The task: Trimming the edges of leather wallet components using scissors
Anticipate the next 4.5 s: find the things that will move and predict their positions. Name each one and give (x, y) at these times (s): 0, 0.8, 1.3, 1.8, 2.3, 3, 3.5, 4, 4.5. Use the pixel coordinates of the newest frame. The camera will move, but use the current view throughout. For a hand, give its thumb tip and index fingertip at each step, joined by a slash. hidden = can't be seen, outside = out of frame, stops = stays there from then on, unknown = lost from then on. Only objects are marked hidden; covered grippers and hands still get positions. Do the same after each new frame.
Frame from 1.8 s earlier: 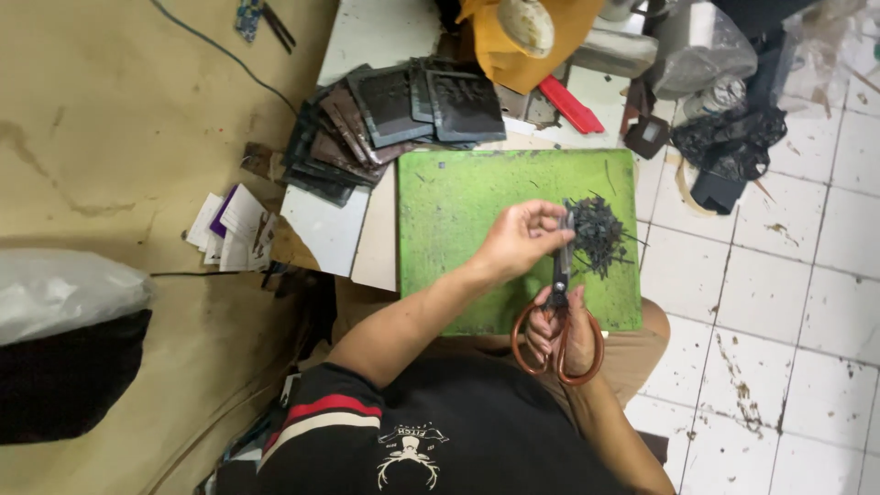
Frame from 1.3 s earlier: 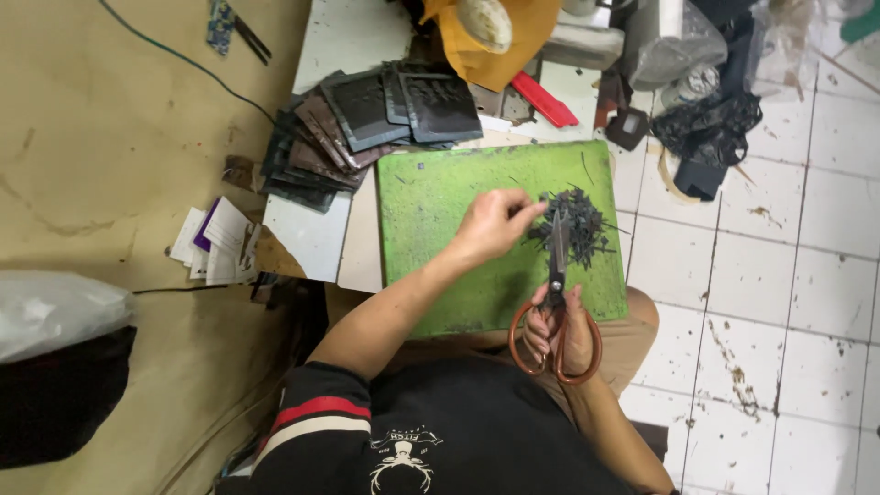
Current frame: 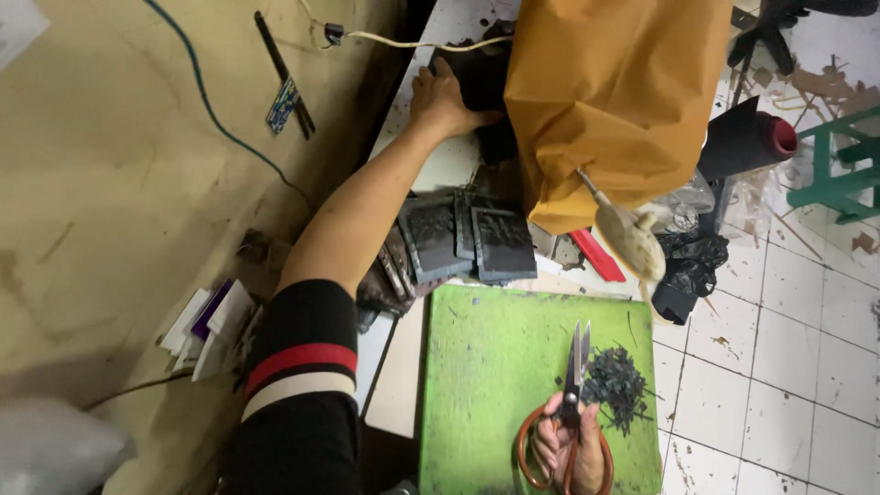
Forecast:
large scissors with copper handles: (571, 404) (566, 396) (565, 396) (570, 397) (628, 442) (637, 433) (587, 374) (619, 403) (597, 392)
stack of black and brown leather panels: (477, 85) (476, 79) (473, 78) (450, 112) (485, 323) (573, 459) (535, 424) (535, 446) (531, 443)
black leather wallet panel: hidden hidden hidden hidden hidden (578, 442) (537, 392) (551, 396) (550, 389)
left hand: (504, 119)/(435, 55) (495, 100)/(434, 54) (498, 102)/(457, 74) (444, 114)/(362, 81) (470, 343)/(370, 275) outside/(611, 487) (554, 459)/(553, 418) (493, 389)/(492, 373) (503, 396)/(503, 372)
right hand: (594, 407)/(548, 412) (588, 402)/(545, 408) (587, 400)/(543, 405) (592, 401)/(549, 407) (593, 451)/(593, 426) (578, 460)/(594, 406) (548, 400)/(569, 369) (592, 411)/(610, 399) (579, 395)/(601, 381)

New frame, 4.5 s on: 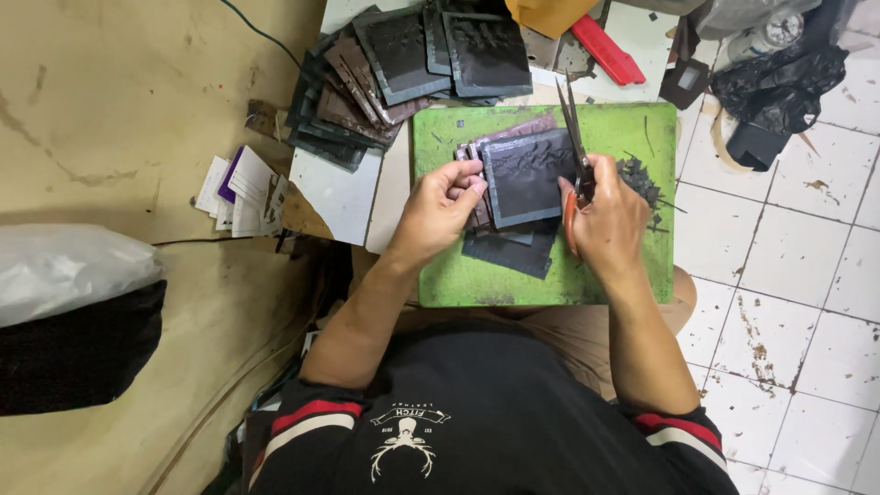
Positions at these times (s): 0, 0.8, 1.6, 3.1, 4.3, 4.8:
large scissors with copper handles: (582, 176) (599, 164) (517, 226) (526, 217) (540, 214) (520, 207)
left hand: (479, 187)/(481, 166) (480, 226)/(478, 193) (488, 234)/(490, 226) (496, 229)/(500, 217) stops
right hand: (562, 182)/(586, 164) (562, 174)/(582, 165) (489, 230)/(511, 215) (503, 216)/(513, 209) (512, 220)/(526, 209) (495, 213)/(516, 201)

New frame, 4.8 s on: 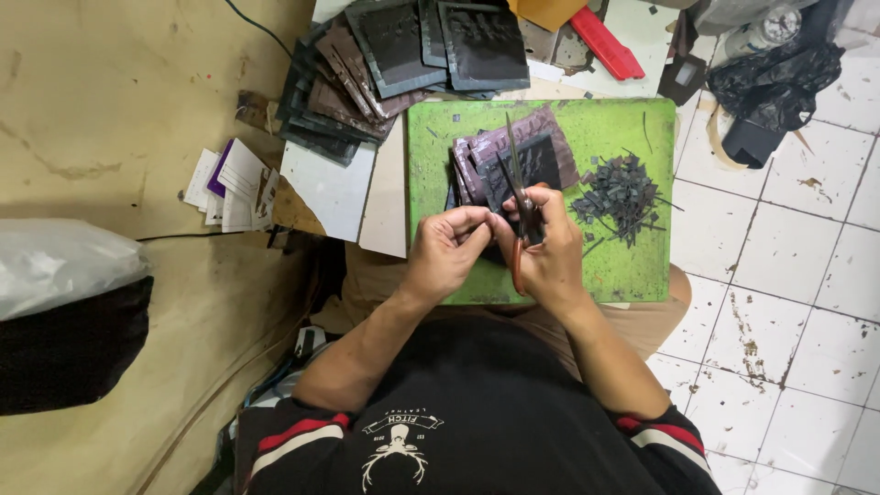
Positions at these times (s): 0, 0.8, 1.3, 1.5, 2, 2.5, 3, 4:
large scissors with copper handles: (521, 209) (514, 222) (535, 207) (535, 208) (538, 206) (533, 195) (535, 209) (554, 204)
black leather wallet panel: (521, 175) (525, 172) (524, 173) (524, 173) (526, 177) (527, 171) (533, 174) (533, 191)
left hand: (490, 226)/(502, 216) (499, 215)/(504, 211) (494, 216)/(498, 209) (495, 217)/(499, 211) (497, 215)/(501, 204) (499, 216)/(507, 204) (498, 204)/(507, 201) (487, 190)/(492, 186)
right hand: (495, 214)/(517, 202) (501, 217)/(510, 206) (508, 214)/(522, 202) (510, 213)/(524, 202) (507, 213)/(525, 198) (506, 200)/(524, 190) (511, 204)/(523, 194) (517, 210)/(534, 191)

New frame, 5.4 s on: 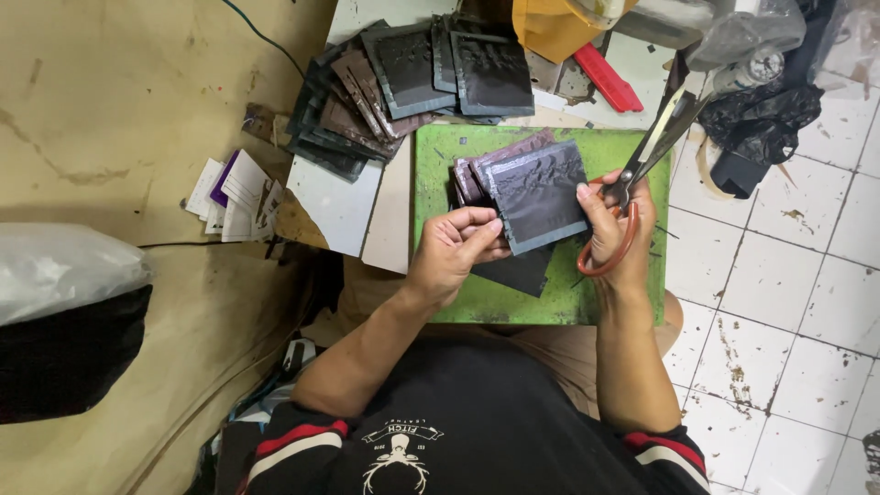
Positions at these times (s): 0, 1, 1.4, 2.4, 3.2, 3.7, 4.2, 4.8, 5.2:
large scissors with copper handles: (623, 188) (606, 265) (532, 314) (523, 296) stops
black leather wallet panel: (539, 197) (538, 186) (550, 186) (553, 190) (554, 196) (557, 203) (556, 209) (564, 215) (563, 218)
left hand: (498, 224)/(500, 217) (487, 202)/(493, 196) (491, 207)/(499, 201) (496, 215)/(506, 211) (500, 218)/(508, 215) (504, 221)/(514, 219) (504, 206)/(511, 208) (508, 218)/(517, 223) (508, 219)/(517, 225)
right hand: (587, 185)/(609, 182) (620, 273)/(567, 274) (568, 314)/(513, 331) (551, 296)/(502, 310) (547, 295)/(504, 315) (549, 289)/(503, 310) (543, 294)/(502, 315) stops

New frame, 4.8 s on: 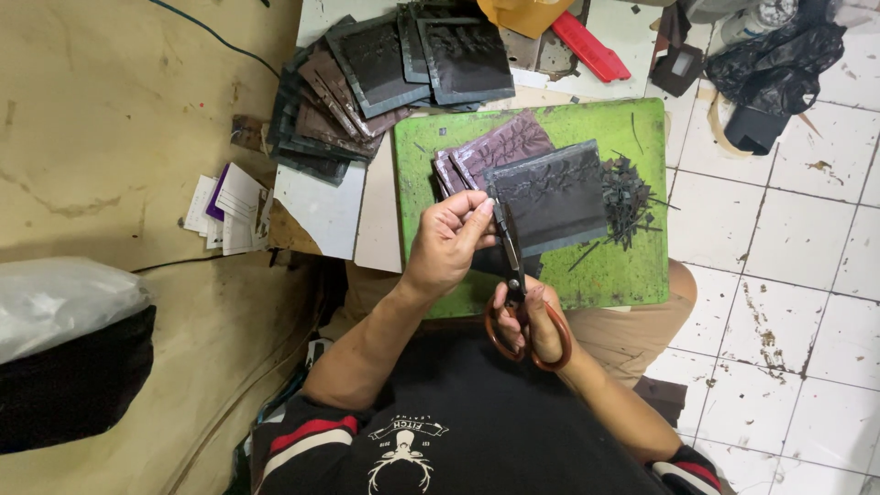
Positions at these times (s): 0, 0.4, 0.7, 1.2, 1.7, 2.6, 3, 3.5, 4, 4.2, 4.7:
large scissors with copper handles: (514, 283) (514, 283) (516, 280) (533, 282) (623, 218) (701, 225) (693, 215) (643, 194) (610, 204) (599, 208) (603, 215)
black leather wallet panel: (547, 197) (547, 200) (546, 200) (545, 202) (534, 210) (628, 212) (616, 205) (571, 192) (432, 118) (413, 68) outside
left hand: (489, 205)/(501, 210) (490, 206)/(501, 212) (490, 208)/(501, 211) (494, 202)/(508, 202) (474, 204)/(485, 207) (546, 223)/(559, 217) (555, 226)/(566, 222) (522, 212)/(522, 199) (403, 140)/(408, 130) (377, 92)/(378, 85) (463, 103)/(434, 70)
right hand: (538, 282)/(495, 302) (534, 281)/(496, 304) (540, 276)/(496, 299) (559, 280)/(512, 298) (590, 219)/(595, 213) (658, 228)/(672, 222) (656, 222)/(669, 213) (609, 201)/(622, 196) (578, 210)/(581, 207) (567, 216)/(570, 212) (571, 220)/(574, 215)

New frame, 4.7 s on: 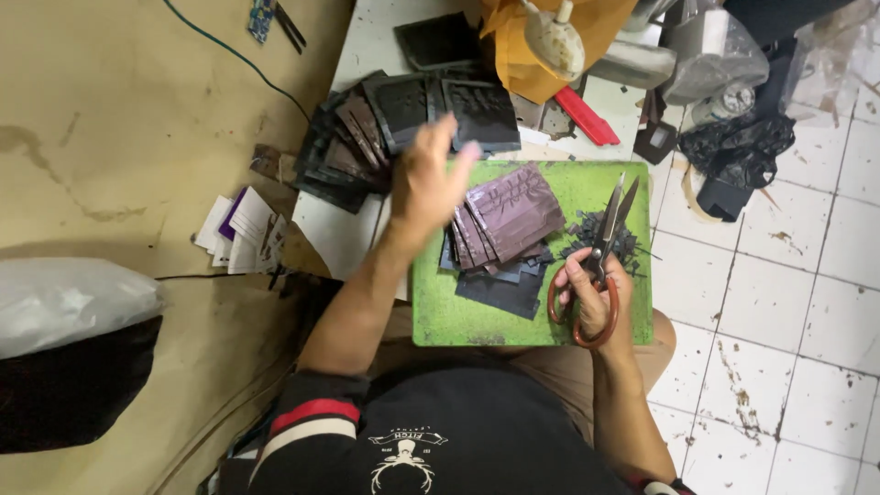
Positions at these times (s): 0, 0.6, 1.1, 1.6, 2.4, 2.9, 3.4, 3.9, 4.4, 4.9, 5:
large scissors with copper handles: (598, 257) (602, 261) (616, 232) (600, 217) (596, 207) (553, 242) (517, 258) (517, 258) (520, 258) (525, 257) (528, 258)
brown leather wallet panel: (514, 212) (521, 209) (522, 247) (518, 230) (511, 220) (508, 213) stops
left hand: (483, 151)/(460, 122) (505, 239)/(481, 193) (499, 233)/(494, 218) (475, 267)/(478, 247) (475, 267)/(476, 252) (477, 263)/(478, 256) (486, 269)/(487, 260) (488, 271)/(488, 257) (486, 264)/(484, 255) stops
right hand: (571, 260)/(573, 256) (574, 264)/(577, 260) (571, 240)/(593, 225) (557, 222)/(581, 215) (554, 210)/(576, 205) (515, 237)/(535, 230) (497, 261)/(502, 254) (492, 258)/(502, 251) (499, 258)/(504, 251) (503, 255)/(508, 248) (503, 256)/(510, 247)

